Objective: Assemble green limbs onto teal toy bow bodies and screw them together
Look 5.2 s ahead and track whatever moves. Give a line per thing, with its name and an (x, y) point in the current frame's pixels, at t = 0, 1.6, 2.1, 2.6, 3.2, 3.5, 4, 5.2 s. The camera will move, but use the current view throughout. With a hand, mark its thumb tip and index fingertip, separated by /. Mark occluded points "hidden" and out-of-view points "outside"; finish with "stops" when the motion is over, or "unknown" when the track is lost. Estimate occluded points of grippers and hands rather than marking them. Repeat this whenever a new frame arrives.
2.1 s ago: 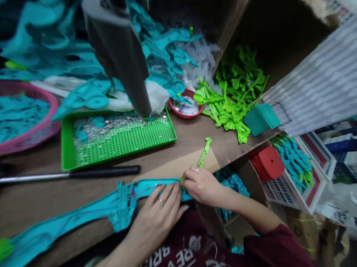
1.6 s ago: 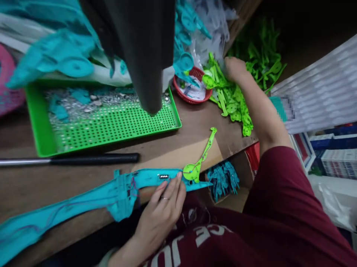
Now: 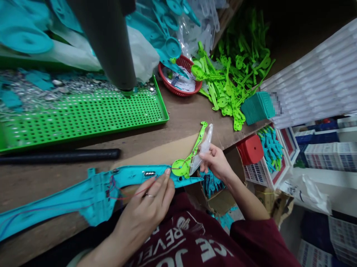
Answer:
teal toy bow body: (81, 195) hidden hidden (84, 177) (75, 191) (70, 194) (71, 195) (71, 198)
clear plastic blade insert: (203, 150) (195, 144) stops
green limb cover half: hidden hidden hidden (205, 130) (207, 139) (189, 148) (188, 149) (185, 150)
right hand: (198, 154)/(199, 150) (231, 62)/(236, 58) (231, 52)/(237, 50) (213, 143)/(214, 146) (197, 166)/(195, 148) (173, 179)/(176, 160) (169, 179)/(173, 160) (201, 113)/(206, 113)

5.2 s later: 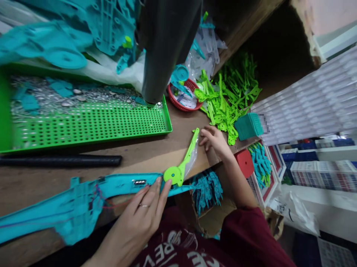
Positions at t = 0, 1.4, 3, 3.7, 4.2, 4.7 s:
teal toy bow body: (56, 208) (33, 230) (33, 230) (33, 230) (33, 230) (20, 232)
clear plastic blade insert: (192, 158) (193, 163) (182, 165) stops
green limb cover half: (185, 161) (183, 160) (176, 168) (176, 168) (176, 168) (177, 165)
gray electric screwdriver: (166, 41) (166, 41) (177, 50) (206, 74) (192, 79) (192, 75)
left hand: (153, 208)/(171, 184) (196, 170)/(189, 164) (153, 130)/(157, 132) (147, 136)/(155, 135) (126, 154)/(143, 149) (165, 208)/(177, 189)
right hand: (202, 127)/(205, 128) (193, 138)/(194, 145) (162, 88)/(157, 79) (174, 63)/(168, 65) (163, 73)/(164, 70) (165, 68)/(169, 66)

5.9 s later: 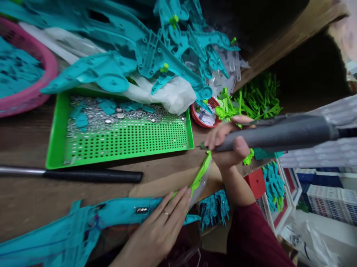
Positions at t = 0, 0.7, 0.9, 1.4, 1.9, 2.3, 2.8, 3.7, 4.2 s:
teal toy bow body: (53, 234) (46, 233) (56, 233) (65, 231) (46, 233) (40, 232) (47, 237) outside hidden
green limb cover half: (197, 179) (192, 181) (193, 183) (194, 182) (192, 181) (188, 181) (191, 182) (189, 189) (186, 196)
gray electric screwdriver: (276, 134) (215, 114) (279, 132) (254, 180) (264, 118) (206, 85) (267, 179) (238, 243) (291, 163)
left hand: (175, 224)/(191, 203) (171, 221)/(185, 201) (170, 220)/(184, 202) (175, 219)/(184, 203) (169, 220)/(182, 201) (168, 222)/(181, 203) (170, 218)/(181, 202) (173, 227)/(181, 206) (71, 251)/(98, 224)
right hand: (227, 137)/(227, 123) (183, 119)/(187, 113) (230, 139)/(228, 125) (219, 182)/(222, 165) (214, 128)/(211, 114) (176, 95)/(181, 90) (238, 180)/(231, 160) (220, 248)/(195, 226) (249, 216)/(271, 192)

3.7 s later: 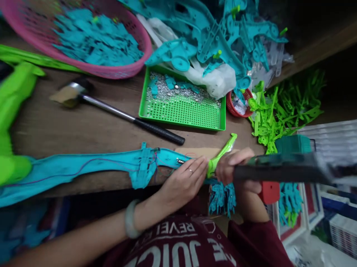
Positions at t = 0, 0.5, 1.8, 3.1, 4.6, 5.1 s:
teal toy bow body: (123, 160) (40, 176) (62, 170) (61, 163) (41, 180) (64, 185)
gray electric screwdriver: (279, 169) (277, 26) stops
left hand: (203, 180)/(209, 169) (151, 162)/(160, 157) (153, 163)/(150, 154) (127, 169)/(131, 166) (116, 182)/(121, 174) (156, 162)/(156, 158)
right hand: (253, 185)/(234, 169) (277, 178)/(302, 165) (184, 193)/(181, 195) (161, 146)/(163, 150) (176, 192)/(175, 175) (184, 156)/(183, 155)

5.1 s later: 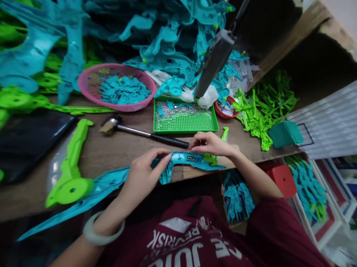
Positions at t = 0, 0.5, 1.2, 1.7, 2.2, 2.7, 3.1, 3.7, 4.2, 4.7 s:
teal toy bow body: (120, 177) (131, 173) (128, 171) (119, 172) (118, 172) (122, 173) (122, 173) (122, 174) (118, 171) (132, 171)
left hand: (171, 157)/(170, 156) (180, 156)/(181, 156) (182, 156)/(181, 159) (173, 156)/(178, 160) (171, 161)/(181, 158) (173, 159)/(181, 161) (173, 160)/(180, 161) (175, 161)/(184, 161) (178, 159)/(181, 159) (176, 157)/(177, 163)
right hand: (189, 152)/(189, 152) (191, 151)/(190, 155) (192, 170)/(184, 167) (182, 165)/(179, 167) (181, 163)/(183, 166) (193, 166)/(188, 163) (193, 164)/(192, 165) (199, 164)/(194, 162) (196, 156)/(193, 157) (196, 156)/(193, 158)

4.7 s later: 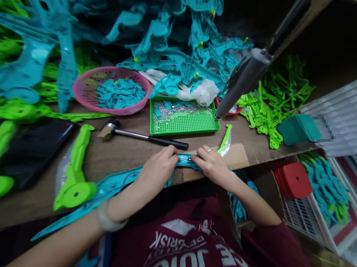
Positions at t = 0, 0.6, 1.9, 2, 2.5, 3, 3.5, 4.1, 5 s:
teal toy bow body: (128, 177) (131, 176) (132, 172) (131, 172) (128, 173) (126, 174) (126, 174) (138, 170) (139, 174)
left hand: (174, 159)/(176, 165) (176, 159)/(177, 164) (176, 156)/(178, 162) (176, 156)/(178, 161) (171, 160)/(180, 158) (169, 162)/(179, 159) (173, 161)/(185, 157) (198, 164)/(196, 162) (186, 180)/(186, 166)
right hand: (195, 158)/(193, 160) (202, 157)/(199, 160) (203, 166)/(199, 164) (203, 167)/(199, 164) (205, 168)/(201, 166) (205, 167)/(198, 166) (203, 168)/(200, 165) (205, 173)/(201, 171) (203, 183)/(200, 175)

